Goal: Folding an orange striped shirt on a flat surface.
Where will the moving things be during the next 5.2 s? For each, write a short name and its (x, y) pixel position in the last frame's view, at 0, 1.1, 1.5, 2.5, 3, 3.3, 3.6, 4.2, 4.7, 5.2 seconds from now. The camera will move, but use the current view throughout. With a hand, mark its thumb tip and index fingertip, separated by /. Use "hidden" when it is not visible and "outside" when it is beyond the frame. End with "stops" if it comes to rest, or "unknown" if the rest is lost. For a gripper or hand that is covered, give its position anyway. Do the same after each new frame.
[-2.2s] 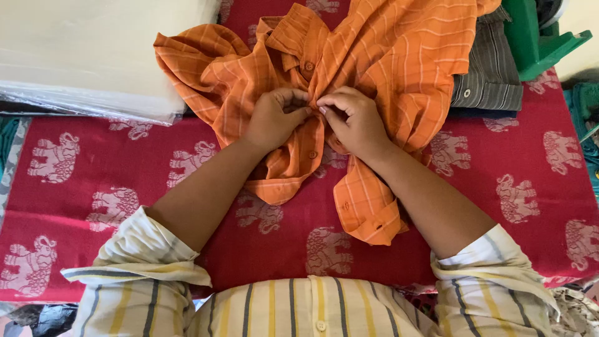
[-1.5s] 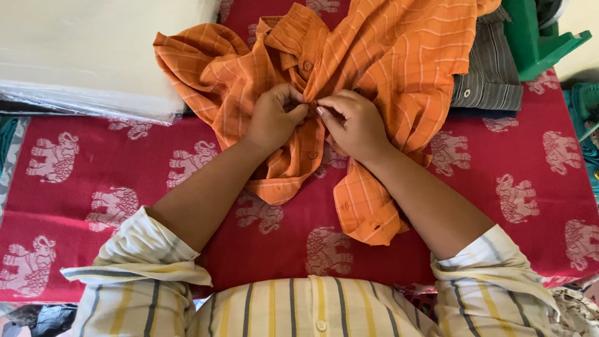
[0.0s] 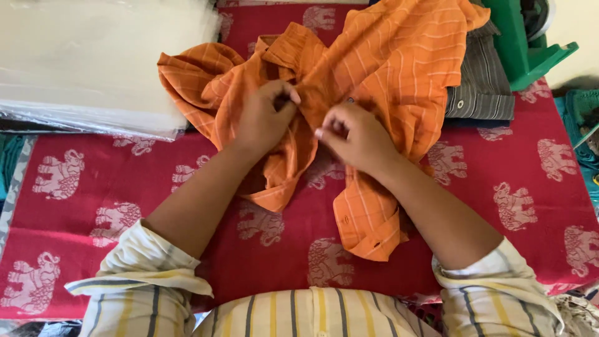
left hand: (293, 104)/(298, 101) (312, 144)/(310, 132) (309, 140)/(313, 128) (311, 131)/(311, 119) (314, 129)/(310, 115) (314, 128)/(310, 115) (317, 129)/(310, 118) (311, 127)/(311, 117) (312, 124)/(302, 104) (276, 144)/(265, 125)
right hand: (325, 132)/(329, 125) (327, 129)/(328, 123) (319, 136)/(320, 128) (322, 123)/(325, 120) (322, 124)/(323, 118) (324, 128)/(322, 119) (320, 128)/(319, 117) (319, 129)/(322, 125) (326, 122)/(327, 121) (385, 76)/(388, 76)

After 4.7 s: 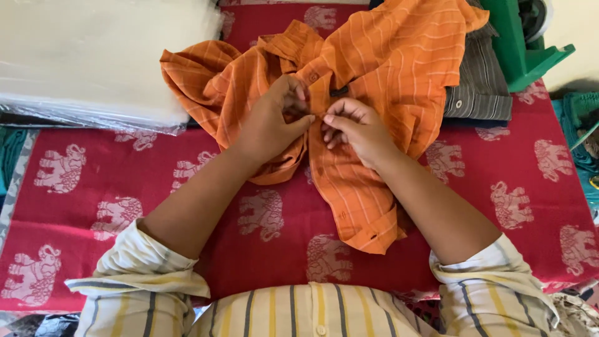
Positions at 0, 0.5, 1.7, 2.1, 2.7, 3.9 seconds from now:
orange striped shirt: (323, 99) (336, 98) (332, 131) (332, 131) (323, 79) (341, 103)
left hand: (313, 120)/(304, 99) (276, 140)/(266, 121) (301, 167)/(292, 100) (267, 97)/(269, 106) (279, 84)/(275, 68) (245, 179)/(252, 162)
right hand: (327, 118)/(328, 117) (386, 73)/(390, 73) (377, 90)/(379, 81) (370, 109)/(362, 102) (341, 81)/(339, 52) (374, 237)/(365, 225)

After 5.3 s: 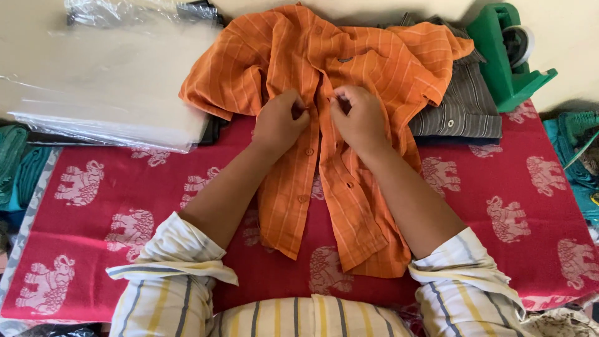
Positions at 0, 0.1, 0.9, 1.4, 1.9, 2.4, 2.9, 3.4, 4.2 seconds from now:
left hand: (305, 115)/(301, 111) (306, 116)/(300, 111) (309, 108)/(311, 103) (310, 108)/(314, 105) (311, 108)/(306, 107) (308, 105)/(306, 105) (306, 104)/(303, 104) (311, 103)/(305, 100) (301, 106)/(301, 87)
right hand: (334, 101)/(334, 96) (328, 101)/(326, 97) (322, 109)/(318, 105) (326, 108)/(317, 106) (318, 118)/(317, 107) (322, 109)/(320, 104) (320, 112)/(316, 105) (318, 107)/(317, 101) (309, 151)/(322, 142)

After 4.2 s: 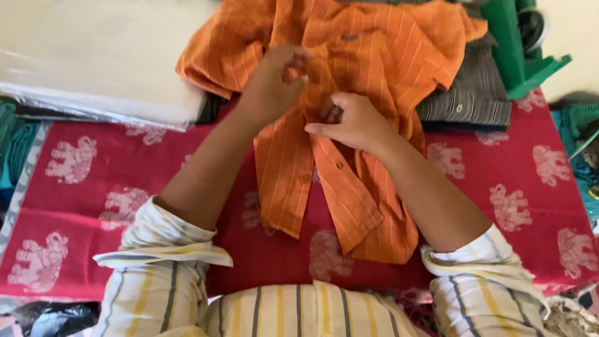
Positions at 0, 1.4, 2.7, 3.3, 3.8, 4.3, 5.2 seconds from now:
orange striped shirt: (332, 95) (338, 85) (338, 85) (338, 83) (336, 86) (333, 90) (333, 100)
left hand: (306, 78)/(308, 56) (302, 128)/(299, 121) (311, 124)/(310, 113) (310, 120)/(311, 115) (310, 122)/(304, 118) (304, 120)/(303, 95) (306, 180)/(305, 169)
right hand: (311, 128)/(325, 118) (317, 128)/(322, 122) (320, 121)/(323, 113) (317, 128)/(320, 118) (317, 127)/(318, 119) (323, 138)/(328, 129) (320, 179)/(329, 173)

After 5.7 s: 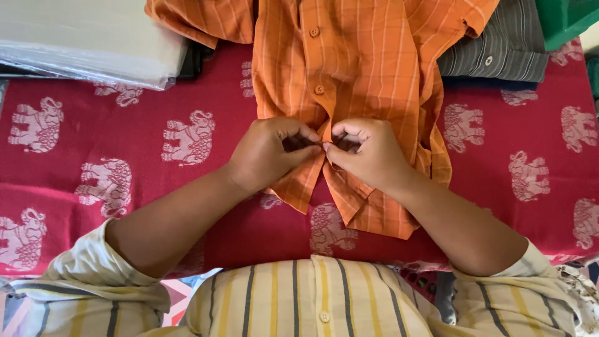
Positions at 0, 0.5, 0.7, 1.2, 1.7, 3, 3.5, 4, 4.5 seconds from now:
orange striped shirt: (339, 66) (341, 66) (342, 65) (339, 65) (342, 65) (360, 118) (344, 133) (333, 132) (333, 129)
left hand: (314, 152)/(314, 139) (313, 156)/(313, 145) (310, 152)/(314, 143) (311, 145)/(297, 135) (311, 153)/(303, 132) (261, 93)/(254, 90) outside outside/(264, 7) (271, 13)/(284, 16)
right hand: (325, 146)/(332, 141) (335, 148)/(330, 139) (329, 150)/(328, 137) (321, 150)/(320, 140) (327, 146)/(324, 144) (543, 111)/(544, 104) (330, 17)/(339, 16) outside/(341, 13) outside

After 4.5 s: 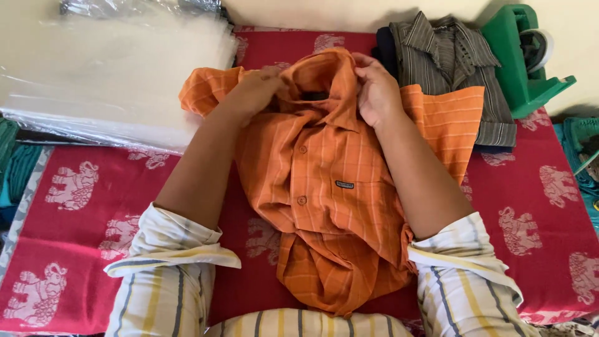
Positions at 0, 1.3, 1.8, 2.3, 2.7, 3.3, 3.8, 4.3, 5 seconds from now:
orange striped shirt: (332, 178) (332, 178) (334, 175) (335, 176) (336, 175) (336, 181) (297, 196) (304, 193) (299, 182)
left hand: (279, 85)/(289, 87) (273, 62)/(283, 63) (271, 66)/(281, 70) (272, 101)/(266, 55) (239, 62)/(250, 59) (222, 92)/(223, 88) (181, 122)/(181, 116) (233, 160)/(231, 129) (156, 110)/(169, 82)
right hand: (360, 72)/(355, 56) (367, 55)/(361, 61) (360, 68)/(369, 38) (364, 87)/(366, 57) (358, 112)/(370, 104) (386, 109)/(400, 116) (339, 184)/(313, 157) (343, 146)/(331, 114) (391, 171)/(380, 160)

